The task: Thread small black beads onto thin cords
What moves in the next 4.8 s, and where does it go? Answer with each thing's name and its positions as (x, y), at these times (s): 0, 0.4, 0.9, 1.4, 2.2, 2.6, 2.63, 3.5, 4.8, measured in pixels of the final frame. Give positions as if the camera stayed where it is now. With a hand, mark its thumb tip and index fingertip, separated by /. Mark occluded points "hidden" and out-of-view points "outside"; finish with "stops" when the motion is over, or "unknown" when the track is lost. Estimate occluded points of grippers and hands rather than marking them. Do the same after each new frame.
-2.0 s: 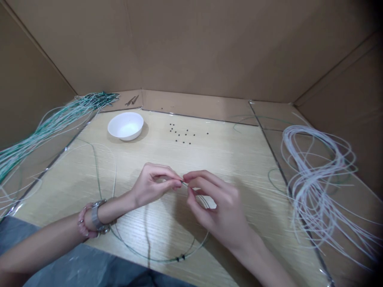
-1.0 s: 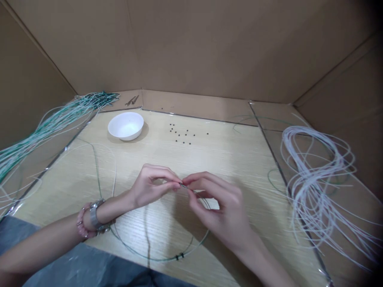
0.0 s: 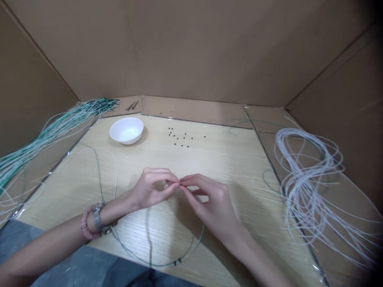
green and white cord pair with beads: (154, 265) (167, 220) (161, 258) (166, 250) (165, 252) hidden hidden hidden hidden
small black bead: (180, 183) (193, 183) hidden hidden hidden hidden hidden hidden hidden
left hand: (179, 185)/(180, 188) (153, 142)/(152, 147) (183, 174)/(183, 175) (175, 147)/(177, 144) (188, 155)/(187, 155) unknown
right hand: (184, 187)/(178, 187) (194, 186)/(193, 186) (184, 168)/(181, 174) (194, 163)/(195, 169) (193, 164)/(190, 165) unknown

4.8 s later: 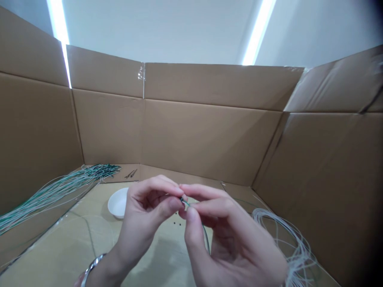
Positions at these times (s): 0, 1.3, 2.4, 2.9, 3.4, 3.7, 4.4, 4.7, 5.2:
green and white cord pair with beads: (207, 243) (208, 239) (218, 242) (203, 279) (162, 285) (167, 277) (177, 271) (180, 266) (175, 271)
small black bead: (182, 199) (184, 202) (180, 197) (181, 197) (192, 218) hidden hidden hidden hidden
small black bead: hidden hidden hidden hidden hidden hidden hidden (164, 204) (184, 193)
left hand: (183, 199)/(182, 195) (183, 200)/(186, 197) (176, 196)/(181, 196) (171, 198)/(183, 197) (162, 184)/(170, 185) (177, 182)/(181, 183) unknown
right hand: (189, 207)/(187, 222) (190, 205)/(187, 216) (194, 202)/(191, 216) (189, 202)/(183, 204) (197, 220)/(194, 224) (184, 183)/(180, 184) (195, 179)/(197, 189) (196, 179)/(199, 188) (194, 188)/(195, 200)

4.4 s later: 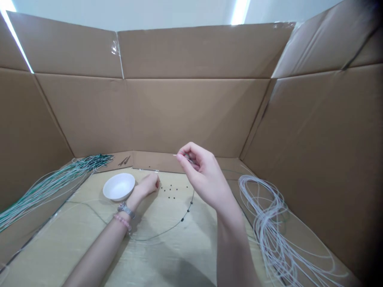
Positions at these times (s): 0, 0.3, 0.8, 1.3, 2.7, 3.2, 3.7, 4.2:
green and white cord pair with beads: (163, 233) (164, 228) (153, 232) (144, 234) (141, 239) (141, 246) (139, 251) (142, 250)
small black bead: hidden (159, 183) (161, 166) (156, 166) (162, 171) (159, 168) stops
right hand: (178, 153)/(180, 162) (178, 153)/(181, 161) (172, 160)/(173, 170) (166, 173)/(165, 184) (171, 173)/(168, 173) (179, 163)/(170, 173) (169, 168)/(163, 173) (170, 169)/(164, 174)

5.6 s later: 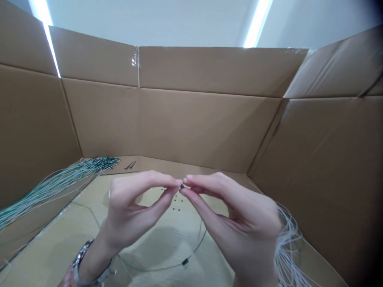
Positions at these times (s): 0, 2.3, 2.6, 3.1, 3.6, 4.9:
green and white cord pair with beads: (164, 269) (185, 246) (187, 254) (171, 275) (169, 276) (192, 245)
small black bead: hidden (182, 191) (178, 167) (178, 182) (181, 184) (155, 166)
left hand: (173, 186)/(183, 185) (184, 184)/(185, 187) (179, 165)/(179, 165) (181, 177)/(181, 180) (185, 180)/(182, 182) (159, 165)/(159, 162)
right hand: (187, 189)/(186, 184) (207, 166)/(207, 172) (210, 170)/(207, 176) (186, 190)/(186, 193) (187, 190)/(185, 192) (237, 172)/(239, 173)

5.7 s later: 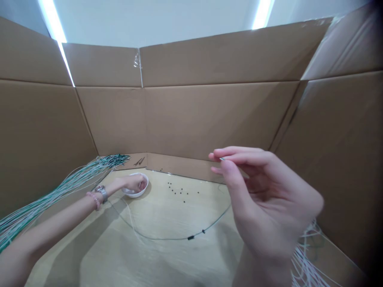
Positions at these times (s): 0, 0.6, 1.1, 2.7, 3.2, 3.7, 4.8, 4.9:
green and white cord pair with beads: (171, 239) (173, 241) (173, 242) (161, 238) (183, 232) (186, 237) (187, 250) (185, 251)
small black bead: hidden (142, 189) (145, 169) hidden hidden hidden hidden hidden
small black bead: hidden hidden hidden hidden hidden hidden (158, 166) (167, 165)
left hand: (147, 181)/(142, 184) (149, 188)/(150, 186) (150, 168)/(147, 169) unknown
right hand: (222, 162)/(221, 163) (219, 163)/(220, 162) (216, 165)/(216, 164) (204, 170)/(202, 168) (222, 168)/(223, 166) (232, 168)/(233, 166) (218, 170)/(219, 171) (213, 171)/(214, 172)

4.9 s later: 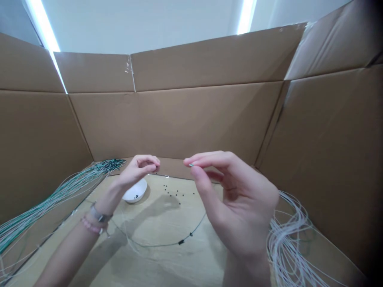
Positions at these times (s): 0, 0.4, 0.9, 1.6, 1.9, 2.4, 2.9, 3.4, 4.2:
green and white cord pair with beads: (160, 246) (153, 239) (136, 238) (133, 236) (132, 237) (132, 236) (132, 230) (125, 232) (129, 240)
small black bead: (157, 167) (162, 175) (151, 171) (151, 171) stops
left hand: (160, 166)/(159, 168) (163, 173)/(164, 170) (153, 171)/(150, 167) (151, 167)/(154, 168) (152, 168)/(154, 168) (158, 171)/(158, 168) (154, 169)/(155, 171) (152, 167)/(153, 170) (152, 171)/(152, 172)
right hand: (192, 169)/(190, 169) (178, 174)/(173, 172) (164, 177)/(156, 178) (163, 173)/(152, 175) (160, 175)/(150, 177) (162, 174)/(153, 179) (158, 176)/(150, 179) (157, 172)/(149, 171) (161, 175)/(155, 180)

